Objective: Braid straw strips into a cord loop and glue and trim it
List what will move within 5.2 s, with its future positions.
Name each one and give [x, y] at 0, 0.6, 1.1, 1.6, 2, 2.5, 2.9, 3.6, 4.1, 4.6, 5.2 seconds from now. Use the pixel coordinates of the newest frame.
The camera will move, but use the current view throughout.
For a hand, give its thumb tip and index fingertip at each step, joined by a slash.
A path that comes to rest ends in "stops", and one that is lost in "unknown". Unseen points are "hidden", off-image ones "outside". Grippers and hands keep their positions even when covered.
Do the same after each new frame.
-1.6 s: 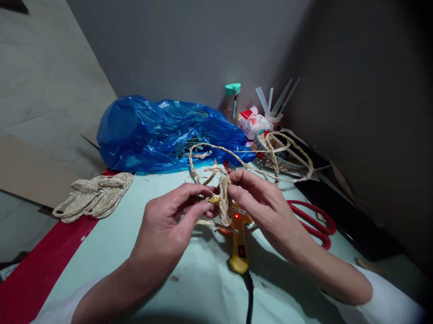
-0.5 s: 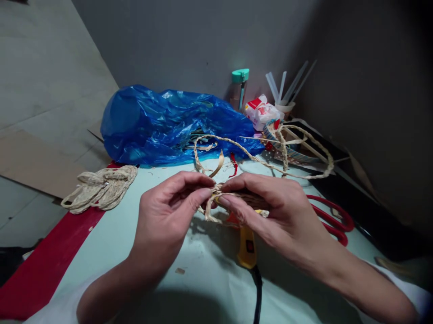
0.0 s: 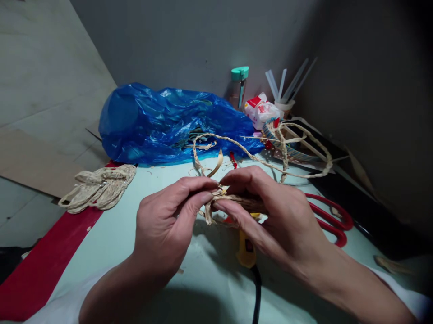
coiled braided straw piece: [237, 200] [235, 196] [237, 197] [238, 197] [236, 184] [236, 185] [230, 197] [230, 195] [235, 190] [238, 192] [231, 201]
left hand: [206, 191]/[217, 187] [212, 203]/[222, 182] [209, 201]/[223, 195] [214, 207]/[223, 201] [207, 201]/[219, 192] [216, 198]/[236, 196] [223, 203]/[242, 202] [226, 201]/[241, 203] [220, 198]/[236, 190] [212, 195]/[216, 171] [219, 206]/[220, 192]
right hand: [223, 204]/[223, 191] [227, 202]/[228, 209] [228, 202]/[231, 213] [226, 201]/[224, 202] [228, 193]/[231, 179] [230, 197]/[234, 183] [230, 204]/[235, 189] [229, 201]/[231, 186] [230, 205]/[234, 190] [229, 201]/[235, 186] [226, 210]/[222, 207]

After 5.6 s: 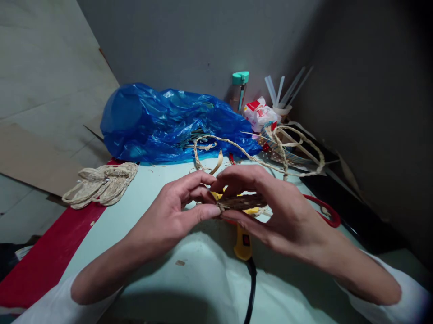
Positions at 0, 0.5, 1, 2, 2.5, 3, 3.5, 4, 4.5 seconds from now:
coiled braided straw piece: [240, 202] [229, 196] [224, 198] [189, 149] [191, 137] [221, 145] [233, 152] [237, 157] [239, 164]
red-handled scissors: [323, 212] [323, 212] [323, 212] [296, 205] [293, 210] [289, 218] [281, 230] [278, 229] [331, 225]
left hand: [223, 205]/[221, 191] [219, 201]/[216, 192] [223, 207]/[224, 211] [184, 169]/[186, 168] [188, 160]/[188, 158] [222, 170]/[217, 170] [234, 179]/[230, 176] [237, 185]/[236, 182] [233, 189]/[230, 189]
right hand: [228, 217]/[219, 186] [227, 201]/[223, 180] [234, 197]/[219, 185] [307, 214]/[303, 208] unknown

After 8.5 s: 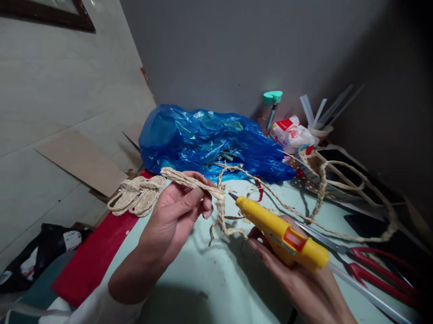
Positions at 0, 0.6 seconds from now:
yellow hot glue gun: [281, 234] [329, 231]
left hand: [208, 187]/[203, 182] [209, 197]/[212, 192]
right hand: [282, 226]/[276, 238] [292, 229]/[288, 220]

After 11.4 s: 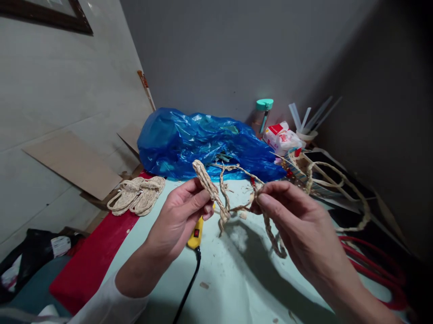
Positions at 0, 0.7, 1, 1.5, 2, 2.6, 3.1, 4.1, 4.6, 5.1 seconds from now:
coiled braided straw piece: [210, 187] [219, 195] [220, 196] [218, 196] [215, 198] [216, 198] [213, 198] [224, 197] [224, 200] [220, 211]
long braided straw cord: [301, 184] [303, 196] [303, 197] [304, 199] [304, 200] [304, 198] [304, 196] [308, 198] [309, 198] [312, 196]
left hand: [214, 190]/[215, 189] [222, 201]/[223, 196] [223, 201]/[223, 197] [224, 201]/[225, 198] [223, 203]/[225, 194] [226, 205]/[223, 199] [226, 203]/[220, 195] [241, 219]/[231, 197] [241, 218]/[231, 203] [238, 222]/[231, 207]
right hand: [259, 197]/[260, 197] [253, 223]/[249, 225] [251, 222]/[251, 226] [248, 225]/[250, 231] [245, 226]/[246, 231] [241, 227]/[241, 235] [230, 234]/[231, 213] [241, 227]/[236, 235] [240, 228]/[235, 242] [246, 231]/[243, 223]

